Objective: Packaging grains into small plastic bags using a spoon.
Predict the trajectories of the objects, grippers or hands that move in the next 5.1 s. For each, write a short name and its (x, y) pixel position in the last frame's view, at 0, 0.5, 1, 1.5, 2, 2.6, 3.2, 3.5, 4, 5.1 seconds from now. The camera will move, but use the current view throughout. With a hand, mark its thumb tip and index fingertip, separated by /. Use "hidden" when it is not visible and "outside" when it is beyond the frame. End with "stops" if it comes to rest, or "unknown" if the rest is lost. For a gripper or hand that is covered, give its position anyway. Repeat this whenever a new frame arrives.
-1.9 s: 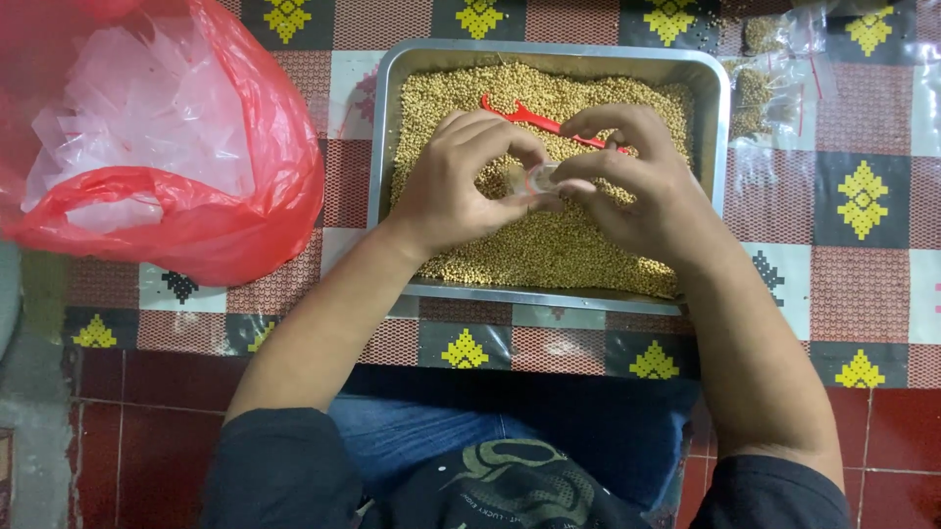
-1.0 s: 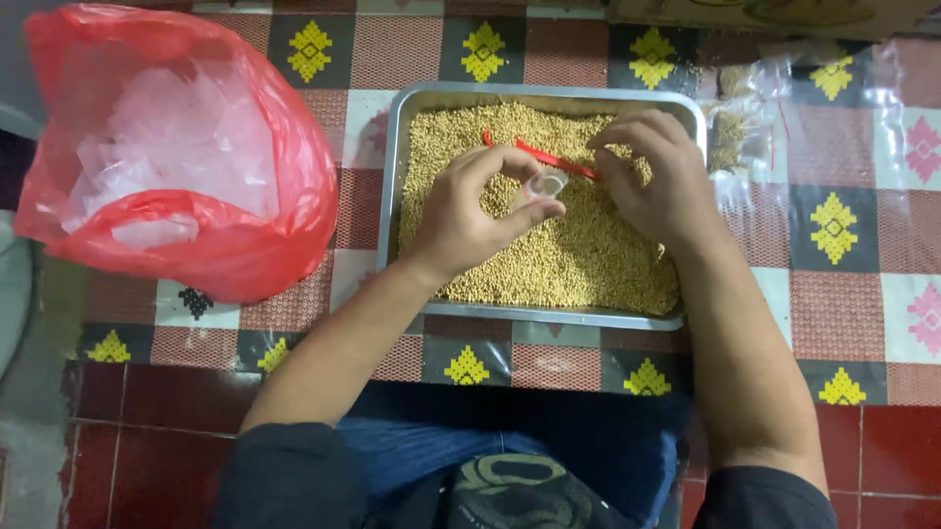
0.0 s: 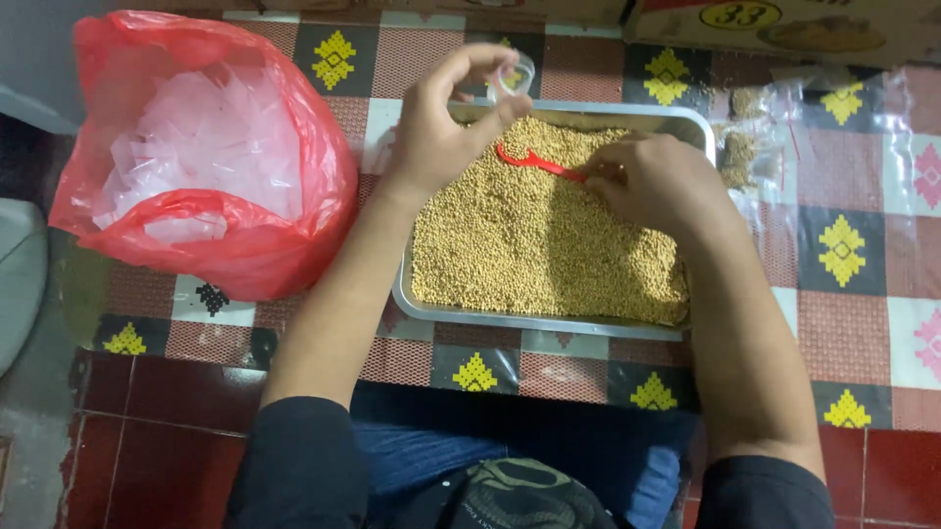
red plastic spoon: (559, 169) (593, 140) (637, 132) (618, 141) (639, 119) (592, 142) (603, 143) (619, 129) (598, 140) (547, 190)
small clear zip bag: (510, 79) (511, 105) (523, 127) (523, 136) (520, 145) (520, 155) (519, 149) (516, 142) (513, 139) (509, 123)
left hand: (528, 103)/(516, 64) (533, 126)/(518, 87) (540, 154)/(531, 108) (539, 165)/(530, 117) (539, 176)/(533, 127) (541, 183)/(539, 142) (541, 176)/(533, 132) (539, 166)/(529, 126) (535, 162)/(526, 118) (498, 107)/(519, 84)
right hand: (592, 182)/(585, 175) (635, 149)/(627, 143) (657, 117)/(656, 116) (638, 121)/(630, 134) (678, 91)/(679, 95) (631, 125)/(637, 126) (655, 128)/(672, 124) (673, 109)/(685, 109) (661, 111)/(666, 115) (580, 170)/(583, 164)

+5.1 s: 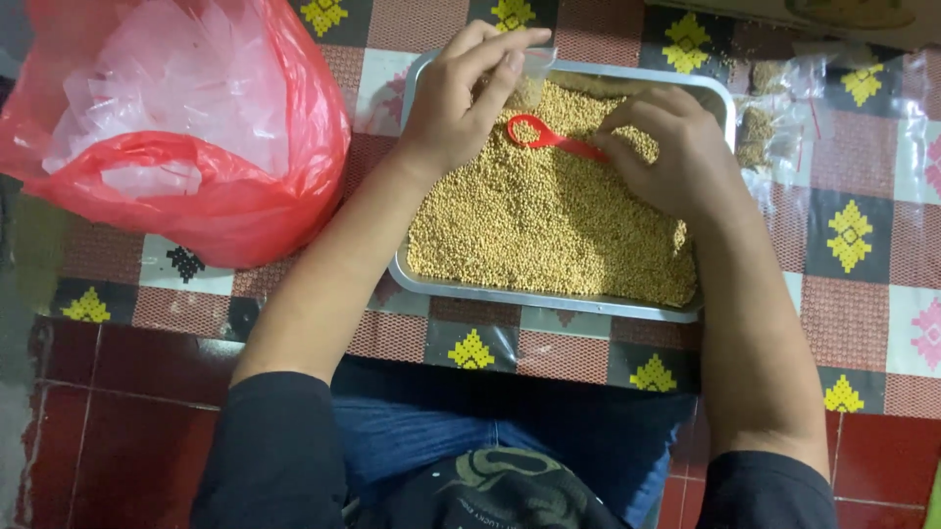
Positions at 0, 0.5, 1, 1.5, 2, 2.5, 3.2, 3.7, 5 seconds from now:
small clear zip bag: (529, 79) (542, 111) (543, 126) (559, 132) (588, 133) (580, 141) (588, 127) (782, 41) (803, 58)
left hand: (520, 58)/(543, 35) (548, 89)/(543, 87) (556, 107)/(550, 104) (554, 123)/(553, 119) (566, 157)/(570, 142) (570, 140)/(568, 132) (565, 133)/(567, 120) (543, 79)/(545, 73) (143, 48)/(151, 37)
right hand: (598, 139)/(602, 133) (583, 152)/(575, 131) (583, 157)/(567, 132) (590, 147)/(588, 131) (611, 133)/(623, 120) (605, 138)/(608, 135) (615, 120)/(615, 120) (813, 44)/(809, 50) (804, 48)/(834, 22)

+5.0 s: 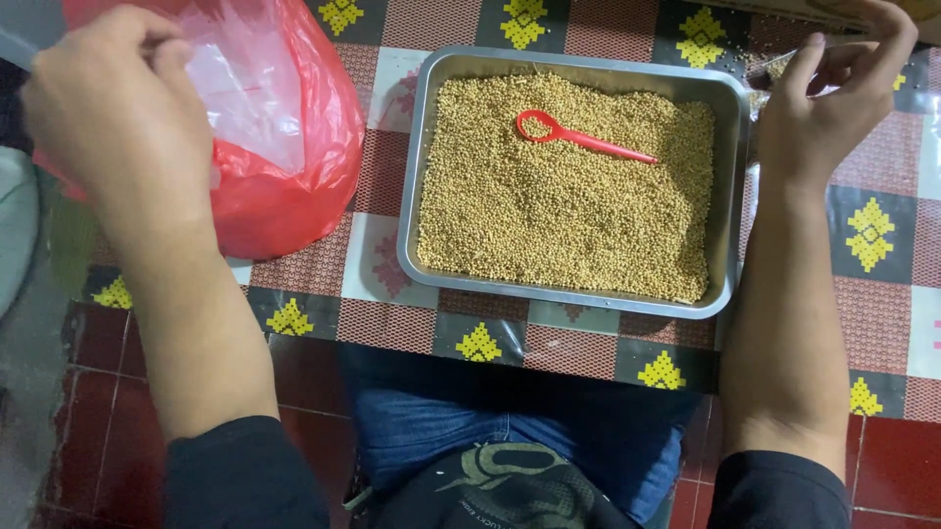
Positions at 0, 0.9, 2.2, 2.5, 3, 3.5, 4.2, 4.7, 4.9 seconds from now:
red plastic spoon: (587, 141) (587, 141) (587, 141) (587, 141) (587, 141) (579, 137) (619, 98) (689, 71) (651, 96)
small clear zip bag: hidden (581, 57) (581, 125) (587, 128) (586, 132) (554, 44) (532, 23) stops
left hand: (170, 50)/(177, 40) (543, 36)/(562, 30) (589, 119)/(587, 109) (573, 130)/(584, 105) (610, 160)/(617, 103) (573, 54)/(562, 27) (556, 34)/outside (556, 34)/(536, 5) (559, 43)/(538, 4)
right hand: (823, 43)/(853, 16) (666, 111)/(661, 93) (595, 139)/(607, 113) (603, 137)/(605, 133) (613, 134)/(611, 133) (592, 152)/(586, 145) (630, 108)/(640, 93) (731, 44)/(708, 55) (679, 78)/(660, 91)

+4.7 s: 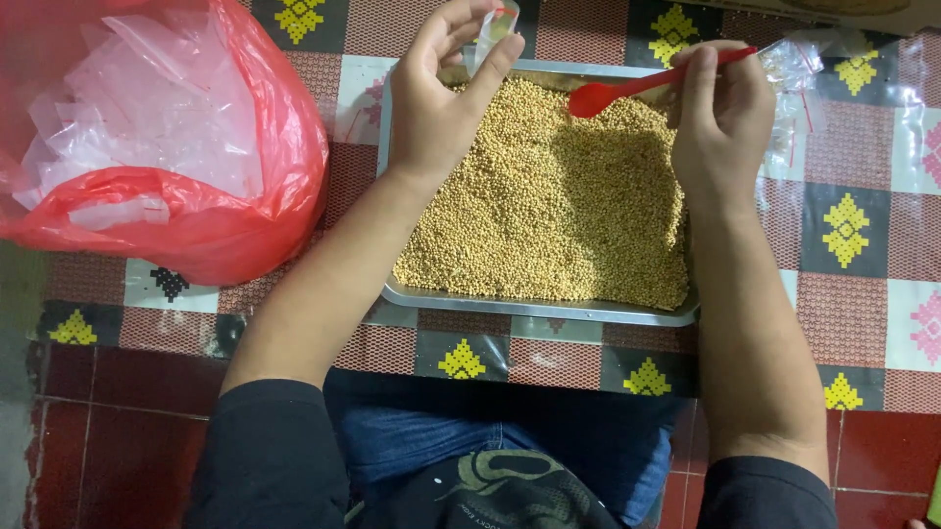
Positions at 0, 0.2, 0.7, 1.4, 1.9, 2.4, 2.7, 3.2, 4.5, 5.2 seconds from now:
red plastic spoon: (659, 79) (622, 104) (609, 122) (681, 81) (620, 111) (676, 95) (672, 83) (591, 159) stops
small clear zip bag: (493, 35) (498, 38) (511, 65) (534, 114) (534, 121) (538, 113) (528, 74) (537, 81) (560, 86) (578, 115)
left hand: (520, 45)/(498, 13) (523, 53)/(500, 11) (540, 75)/(528, 31) (559, 138)/(558, 69) (558, 143)/(565, 83) (566, 133)/(560, 73) (542, 78)/(548, 39) (519, 62)/(538, 7) (567, 121)/(556, 68) (576, 120)/(578, 104)
right hand: (701, 48)/(678, 59) (650, 82)/(631, 96) (630, 92)/(611, 116) (728, 43)/(696, 68) (631, 110)/(641, 92) (715, 105)/(717, 79) (704, 48)/(692, 60) (587, 127)/(607, 123) (586, 133)/(592, 129) (608, 113)/(612, 112)

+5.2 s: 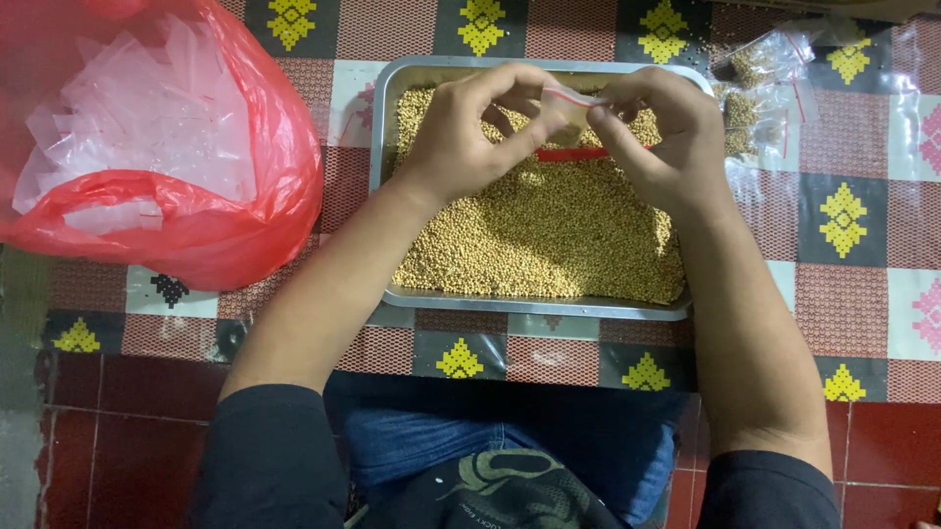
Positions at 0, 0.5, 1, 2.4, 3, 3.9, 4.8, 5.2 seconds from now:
small clear zip bag: (566, 112) (561, 124) (568, 137) (715, 37) stops
small clear zip bag: hidden hidden hidden hidden (131, 48) (552, 96) (573, 111) (562, 119)
left hand: (562, 117)/(563, 100) (547, 110)/(545, 108) (556, 129)/(556, 126) (153, 57)/(127, 68) (149, 48)/(149, 32) (546, 76)/(537, 67) (569, 112)/(565, 104) (571, 122)/(561, 102)
right hand: (595, 109)/(599, 108) (579, 122)/(585, 121) (571, 137)/(573, 129) (744, 38)/(803, 3) (743, 36)/(758, 14) (566, 149)/(550, 129) (578, 121)/(593, 94) (568, 134)/(584, 108)

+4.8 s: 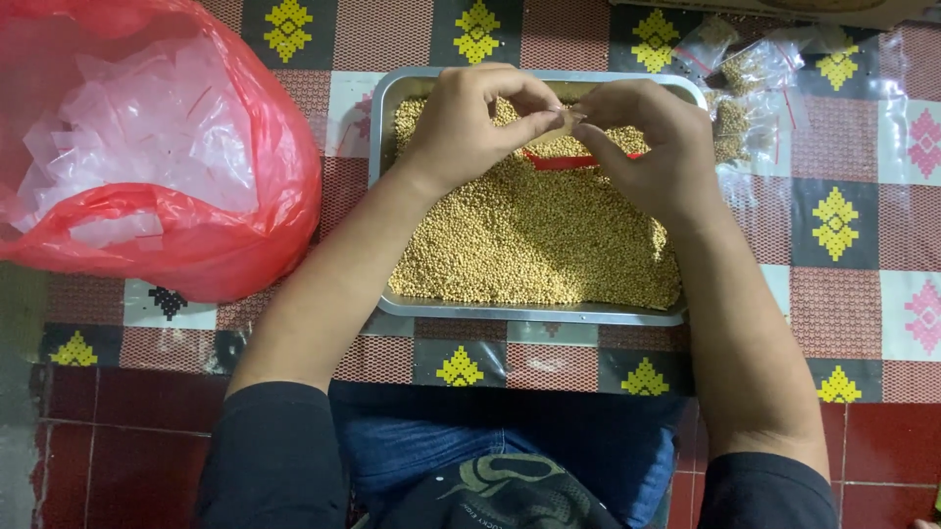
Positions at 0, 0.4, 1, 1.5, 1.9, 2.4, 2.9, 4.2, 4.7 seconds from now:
red plastic spoon: (575, 162) (575, 162) (575, 162) (575, 162) (575, 162) (575, 162) (575, 162) (601, 113) (573, 154)
small clear zip bag: (568, 121) (558, 129) (563, 126) (559, 131) (560, 135) (561, 122) (556, 100) (517, 55) (521, 67)
left hand: (564, 122)/(560, 113) (566, 131)/(556, 112) (573, 123)/(578, 108) (561, 128)/(554, 117) (569, 140)/(551, 127) (563, 140)/(567, 110) (559, 117)/(561, 91) (528, 69)/(522, 41) (533, 82)/(527, 54)
right hand: (573, 130)/(587, 104) (563, 143)/(579, 118) (579, 118)/(590, 110) (563, 140)/(572, 118) (563, 142)/(574, 131) (568, 131)/(571, 123) (590, 116)/(602, 88) (626, 94)/(629, 105) (579, 145)/(575, 146)

